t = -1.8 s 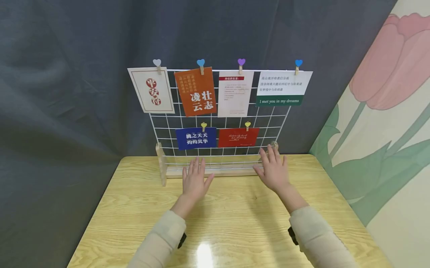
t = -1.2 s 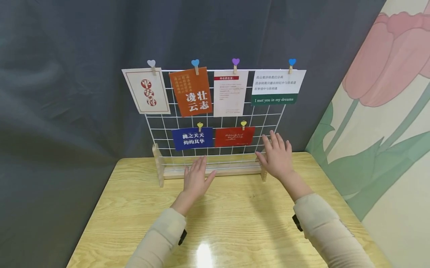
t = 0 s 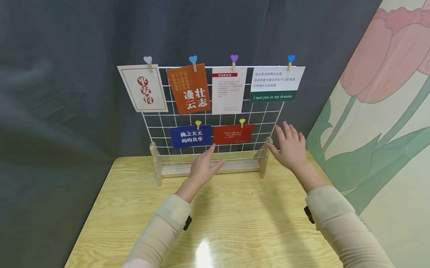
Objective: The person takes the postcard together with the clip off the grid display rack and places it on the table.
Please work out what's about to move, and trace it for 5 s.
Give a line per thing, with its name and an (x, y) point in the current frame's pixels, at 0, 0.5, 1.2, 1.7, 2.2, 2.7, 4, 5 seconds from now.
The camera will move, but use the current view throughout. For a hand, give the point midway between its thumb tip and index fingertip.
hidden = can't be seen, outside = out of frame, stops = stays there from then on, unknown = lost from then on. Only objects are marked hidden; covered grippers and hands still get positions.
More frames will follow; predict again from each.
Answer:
left hand: (225, 151) (225, 147) (229, 139) (233, 132) (239, 128) (244, 118) (251, 104) (259, 95)

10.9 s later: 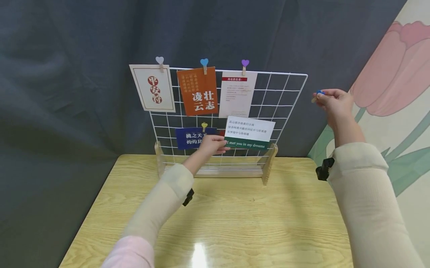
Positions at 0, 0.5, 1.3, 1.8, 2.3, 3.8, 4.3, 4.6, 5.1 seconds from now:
white and green postcard: (249, 133) (236, 141) (222, 152) (213, 159) (206, 162) (174, 179) (162, 187) (151, 189) (143, 193)
blue heart clip: (318, 95) (311, 112) (305, 137) (302, 150) (297, 163) (292, 192) (294, 202) (293, 205) (293, 209)
left hand: (232, 140) (220, 148) (208, 161) (200, 168) (193, 173) (161, 190) (149, 197) (138, 201) (129, 205)
right hand: (322, 93) (316, 109) (309, 136) (306, 149) (301, 162) (296, 192) (300, 202) (299, 205) (301, 209)

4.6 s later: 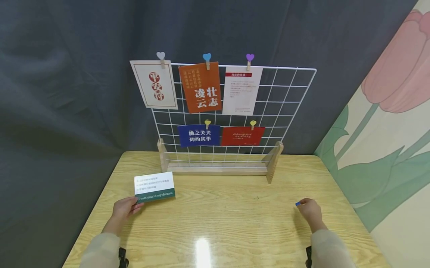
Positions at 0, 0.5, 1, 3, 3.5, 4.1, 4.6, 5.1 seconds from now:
white and green postcard: (155, 187) (146, 190) (138, 194) (141, 190) stops
blue heart clip: (298, 205) (299, 209) (297, 212) (299, 218) stops
left hand: (141, 199) (132, 203) (124, 208) (127, 203) (125, 203) (122, 201) (125, 186) (133, 170)
right hand: (305, 205) (306, 209) (304, 213) (308, 219) (311, 214) (318, 201) (317, 181) (312, 161)

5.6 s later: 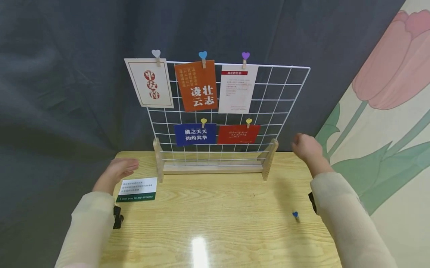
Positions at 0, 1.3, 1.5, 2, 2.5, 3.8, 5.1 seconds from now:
left hand: (142, 160) (193, 144) (201, 142) (214, 141) (220, 140) (226, 134) (227, 137)
right hand: (299, 141) (270, 123) (266, 121) (258, 120) (255, 120) (252, 120) (253, 126)

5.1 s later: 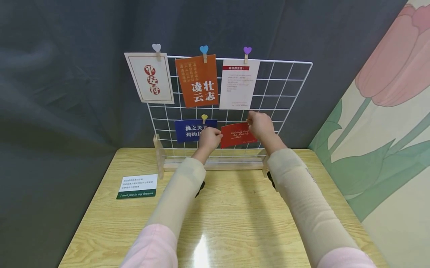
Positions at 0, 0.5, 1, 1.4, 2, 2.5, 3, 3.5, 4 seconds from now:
red postcard: (240, 134) (234, 138) (228, 143) (225, 147) (220, 153) (214, 163) (204, 169) (194, 177) (179, 186)
yellow heart clip: (249, 121) (249, 121) (250, 123) (252, 128) (254, 140) (257, 152) (261, 162) (269, 172) (279, 180)
left hand: (227, 133) (223, 136) (216, 143) (214, 147) (207, 156) (203, 166) (192, 174) (182, 183) (167, 192)
right hand: (254, 123) (254, 121) (255, 123) (257, 127) (260, 139) (262, 151) (265, 162) (275, 172) (285, 180)

